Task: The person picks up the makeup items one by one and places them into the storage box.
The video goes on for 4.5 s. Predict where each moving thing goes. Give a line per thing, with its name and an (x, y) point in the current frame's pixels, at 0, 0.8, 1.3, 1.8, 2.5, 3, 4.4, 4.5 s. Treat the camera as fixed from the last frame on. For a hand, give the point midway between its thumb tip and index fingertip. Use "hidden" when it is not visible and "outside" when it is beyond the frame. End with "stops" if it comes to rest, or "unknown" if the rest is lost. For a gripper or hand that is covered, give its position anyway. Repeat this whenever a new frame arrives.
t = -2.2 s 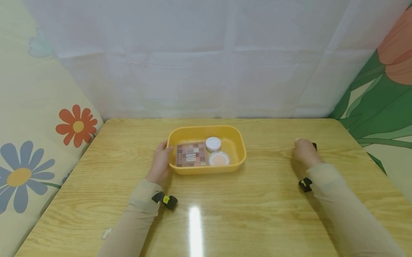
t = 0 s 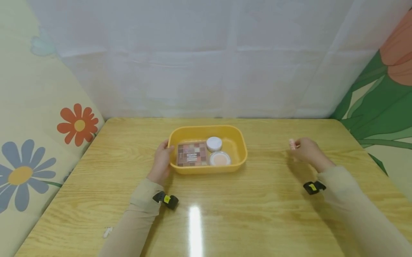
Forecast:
small pink makeup tube: (293, 146) (291, 145) (287, 146) (281, 145) (269, 147) (262, 147) (241, 145) (240, 144)
right hand: (295, 147) (294, 146) (290, 146) (282, 146) (270, 147) (261, 146) (242, 145) (241, 145)

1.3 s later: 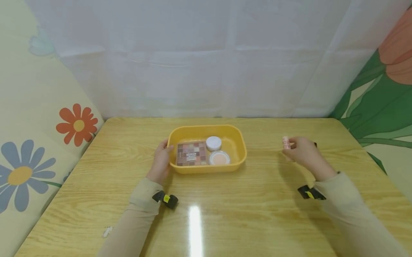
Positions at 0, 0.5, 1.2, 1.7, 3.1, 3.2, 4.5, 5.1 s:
small pink makeup tube: (286, 145) (280, 144) (269, 146) (261, 146) (240, 144) (240, 143) (224, 146) (219, 146)
right hand: (289, 145) (281, 145) (270, 146) (261, 146) (241, 145) (241, 145) (228, 149) (222, 151)

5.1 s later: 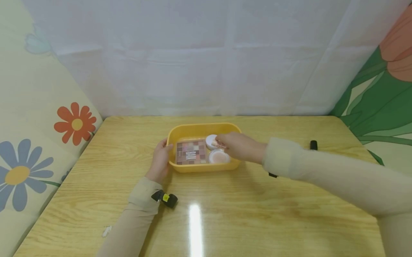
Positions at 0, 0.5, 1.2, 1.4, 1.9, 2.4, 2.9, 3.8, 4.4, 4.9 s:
small pink makeup tube: (218, 145) (216, 143) (208, 141) (203, 139) (199, 138) (194, 137) (192, 137) (191, 138) (192, 139) (187, 140)
right hand: (222, 149) (220, 148) (212, 143) (209, 143) (204, 141) (198, 140) (195, 139) (192, 138) (192, 139) (188, 141)

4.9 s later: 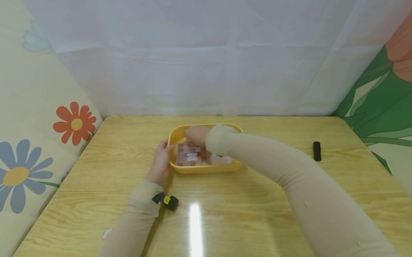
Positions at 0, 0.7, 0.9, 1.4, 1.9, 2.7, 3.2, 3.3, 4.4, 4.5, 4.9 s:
right hand: (189, 142) (189, 144) (194, 143) (199, 135) (208, 136) (216, 140) (221, 135) (223, 136) (234, 137) (235, 138) (241, 139)

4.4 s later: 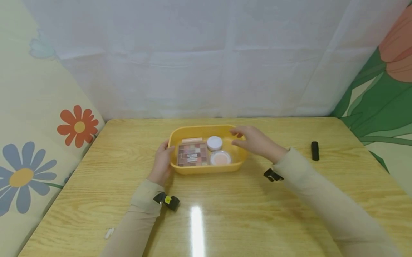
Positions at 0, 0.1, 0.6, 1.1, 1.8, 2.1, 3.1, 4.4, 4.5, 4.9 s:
right hand: (233, 138) (234, 138) (240, 139) (247, 139) (254, 140) (257, 141) (270, 143) (284, 145) (285, 145) (290, 145)

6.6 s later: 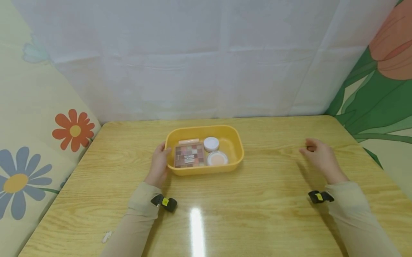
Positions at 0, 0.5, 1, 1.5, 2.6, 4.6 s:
right hand: (308, 144) (310, 144) (313, 144) (316, 145) unknown

